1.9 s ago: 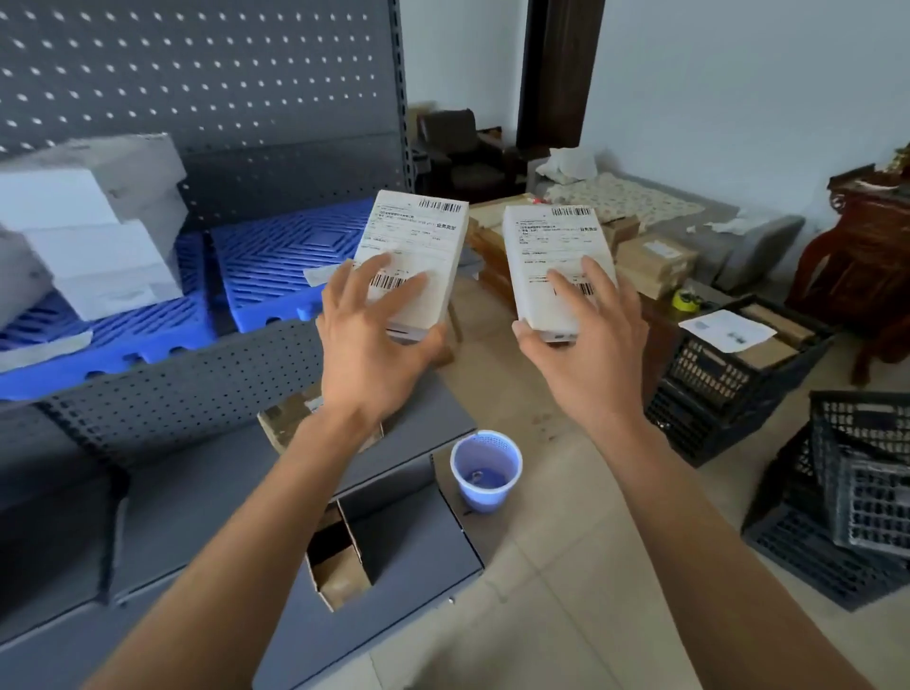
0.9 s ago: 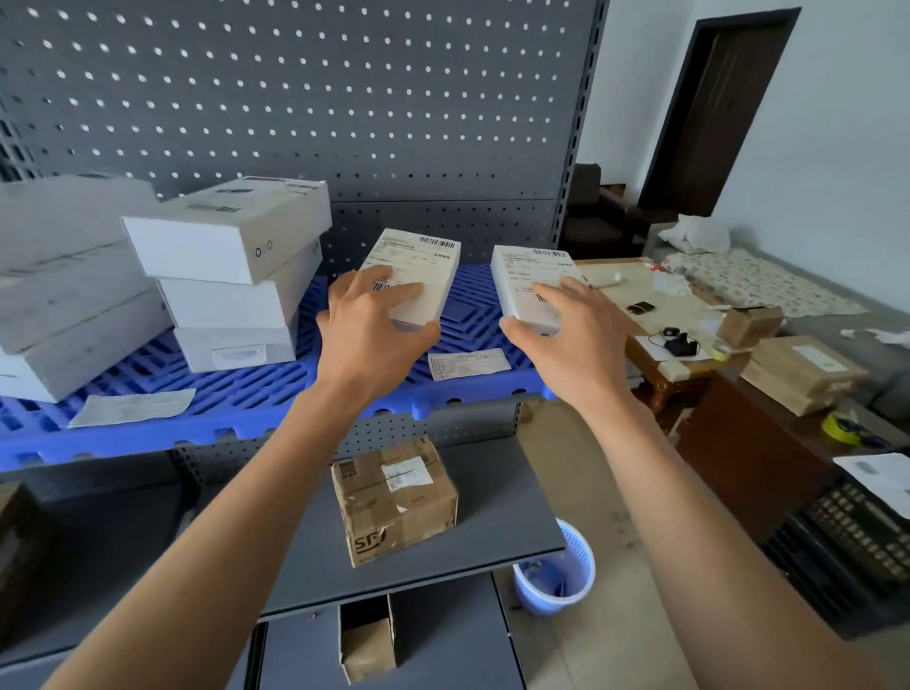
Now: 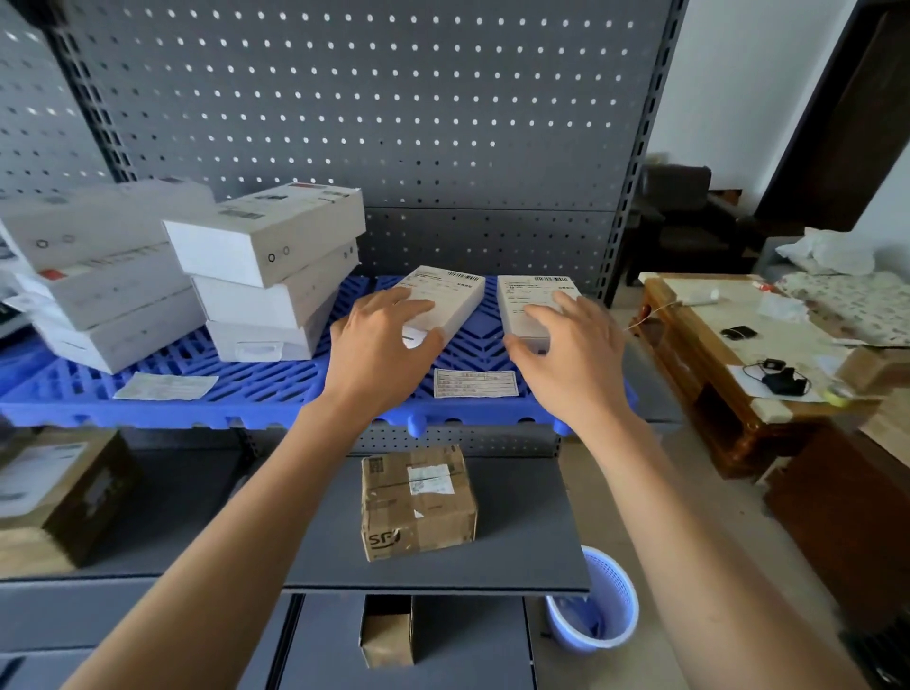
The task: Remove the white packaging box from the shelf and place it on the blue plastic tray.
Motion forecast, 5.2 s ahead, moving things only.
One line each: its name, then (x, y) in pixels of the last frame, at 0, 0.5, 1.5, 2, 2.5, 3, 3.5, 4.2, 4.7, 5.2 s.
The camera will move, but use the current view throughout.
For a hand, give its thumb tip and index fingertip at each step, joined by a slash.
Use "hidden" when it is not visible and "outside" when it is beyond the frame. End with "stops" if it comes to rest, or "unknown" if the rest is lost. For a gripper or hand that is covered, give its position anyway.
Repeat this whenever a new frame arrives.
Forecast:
small white labeled box: (438, 303) (403, 319) stops
left hand: (440, 326)/(429, 299) (399, 371)/(389, 338) outside outside outside outside outside outside outside outside
right hand: (511, 331)/(528, 305) (470, 370)/(472, 343) outside outside outside outside outside outside outside outside

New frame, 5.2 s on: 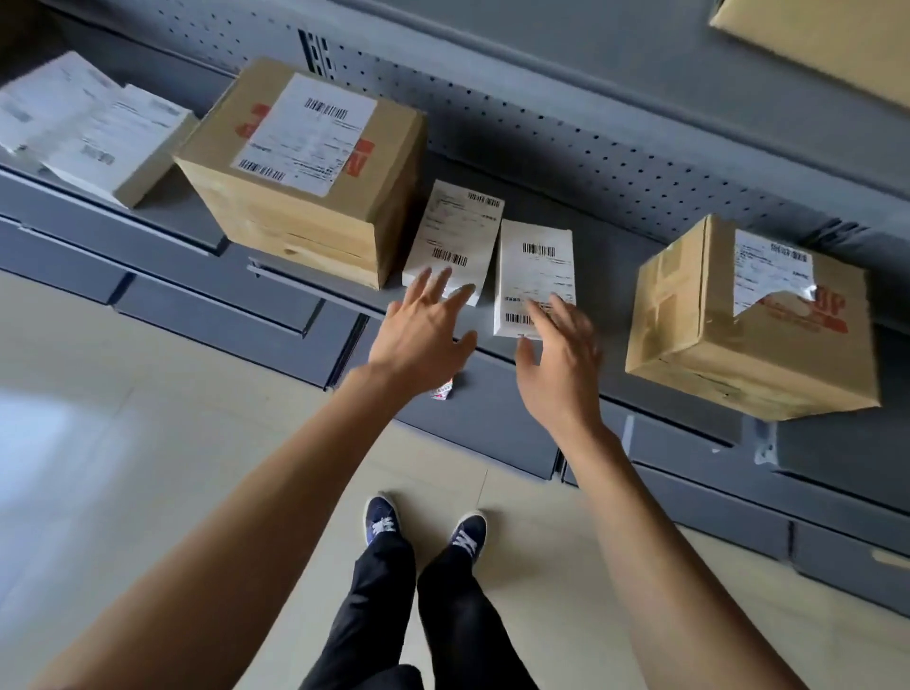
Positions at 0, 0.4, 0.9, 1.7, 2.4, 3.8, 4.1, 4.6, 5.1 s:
small white labeled box: (454, 240) (454, 240) (457, 234) (457, 288) (509, 416) hidden hidden hidden hidden
small white labeled box: (535, 279) (535, 279) (543, 279) (555, 326) (667, 527) hidden hidden hidden hidden
left hand: (475, 328)/(467, 275) (478, 312)/(473, 254) (482, 301)/(472, 249) (470, 345)/(472, 301) (492, 474)/(514, 430) outside outside unknown
right hand: (525, 342)/(532, 304) (499, 313)/(532, 279) (508, 325)/(547, 281) (520, 372)/(544, 326) (606, 571)/(654, 515) unknown

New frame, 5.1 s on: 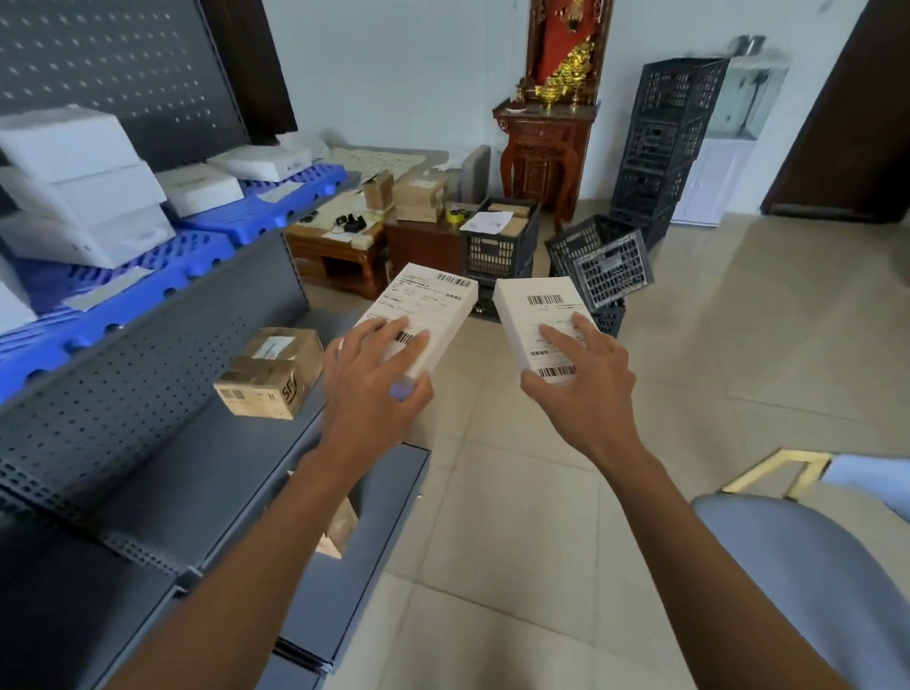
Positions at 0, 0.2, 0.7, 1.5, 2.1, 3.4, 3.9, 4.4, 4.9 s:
small white labeled box: (417, 322) (423, 293) (388, 198) (247, 123) (221, 130) (264, 132) hidden hidden hidden
small white labeled box: (546, 327) (541, 295) (475, 211) (322, 120) (278, 113) (325, 112) hidden hidden hidden
left hand: (421, 370)/(416, 336) (428, 340)/(420, 309) (394, 240)/(388, 212) (264, 152)/(246, 137) (215, 168)/(192, 155) (227, 310)/(162, 296) outside unknown
right hand: (526, 374)/(541, 328) (525, 335)/(537, 296) (467, 240)/(473, 209) (322, 139)/(319, 123) (253, 135)/(256, 134) (241, 273)/(203, 260) outside unknown

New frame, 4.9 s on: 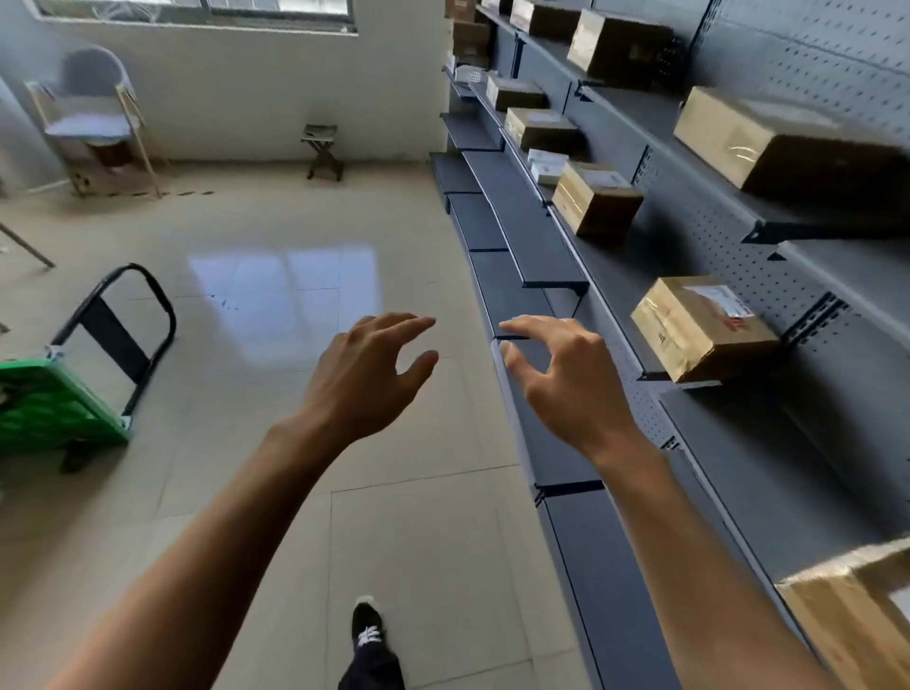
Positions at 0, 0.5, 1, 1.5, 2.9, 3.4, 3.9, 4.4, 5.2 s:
small white labeled box: (546, 158) (546, 158) (546, 158) (546, 158) (546, 158) (546, 158) (546, 158) (550, 160) (549, 130)
small white labeled box: (550, 172) (550, 172) (550, 172) (550, 172) (550, 172) (550, 172) (550, 172) (557, 169) (554, 137)
left hand: (431, 348)/(431, 313) (363, 195)/(365, 175) (402, 147)/(403, 134) (416, 115)/(416, 108) (508, 133)/(513, 133) (521, 141)/(532, 139) (535, 155)/(544, 156) (536, 166)/(547, 159) (530, 134)/(547, 128)
right hand: (506, 345)/(503, 326) (421, 200)/(425, 194) (450, 156)/(453, 149) (457, 126)/(459, 123) (534, 141)/(538, 144) (536, 157)/(546, 161) (537, 166)/(555, 171) (536, 171)/(556, 172) (535, 138)/(553, 139)

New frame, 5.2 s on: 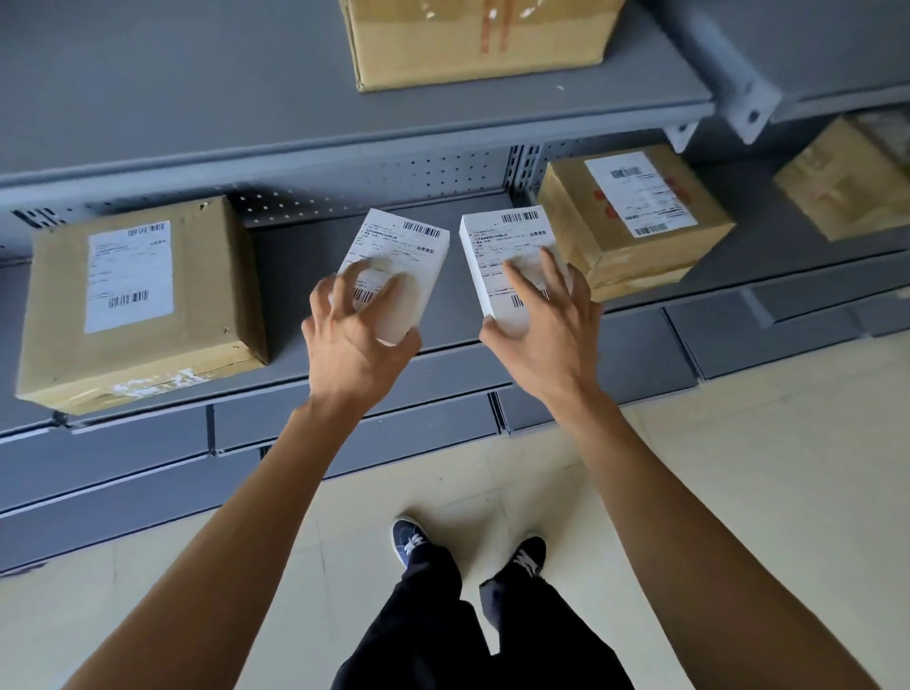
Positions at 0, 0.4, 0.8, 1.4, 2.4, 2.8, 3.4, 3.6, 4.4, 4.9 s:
small white labeled box: (392, 273) (544, 305) (880, 432) outside outside outside outside outside outside outside
small white labeled box: (515, 266) (699, 328) outside outside outside outside outside outside outside outside
left hand: (412, 331)/(398, 279) (550, 384)/(554, 324) (880, 540)/(886, 454) outside outside outside outside outside outside outside
right hand: (492, 320)/(507, 270) (663, 392)/(692, 334) outside outside outside outside outside outside outside outside

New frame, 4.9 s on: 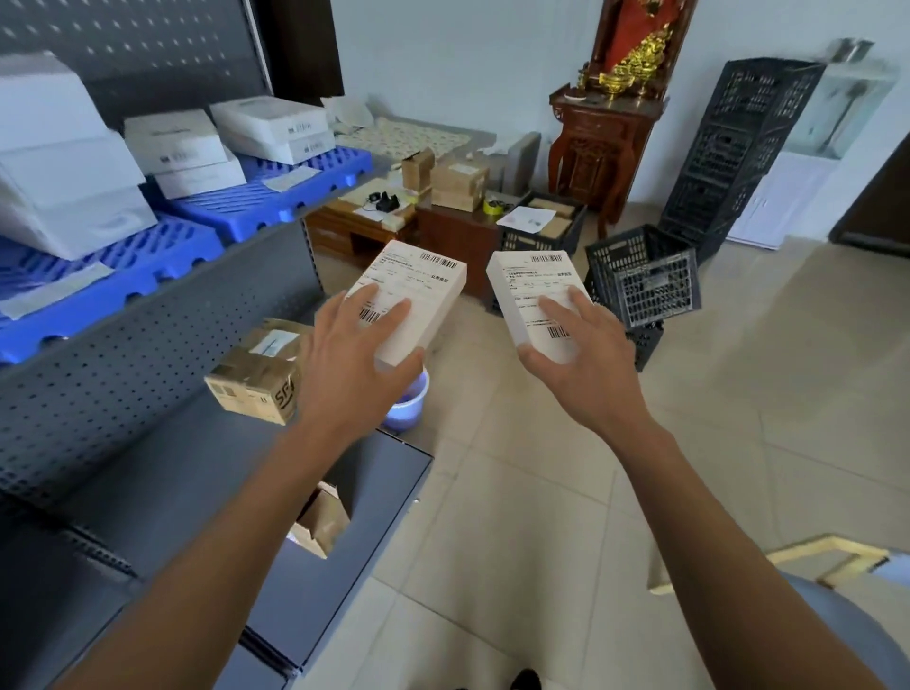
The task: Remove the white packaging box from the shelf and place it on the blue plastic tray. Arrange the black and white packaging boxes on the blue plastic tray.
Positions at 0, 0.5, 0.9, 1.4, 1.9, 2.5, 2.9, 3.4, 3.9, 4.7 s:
small white labeled box: (404, 299) (374, 191) (286, 134) (176, 101) (164, 115) (155, 116) (157, 118) (157, 118) (157, 118) hidden
small white labeled box: (539, 303) (479, 186) (411, 125) (302, 76) (267, 89) (271, 88) (276, 92) (276, 92) hidden hidden
left hand: (417, 351)/(401, 305) (410, 214)/(385, 180) (339, 140)/(304, 113) (226, 98)/(188, 72) (203, 98)/(173, 85) (235, 114)/(214, 93) (255, 153)/(227, 136) (136, 311)/(79, 276) outside unknown
right hand: (523, 344)/(541, 298) (477, 205)/(483, 172) (416, 138)/(415, 108) (297, 80)/(300, 66) (229, 70)/(285, 107) (276, 97)/(278, 87) (295, 134)/(283, 105) (197, 255)/(178, 225) outside outside

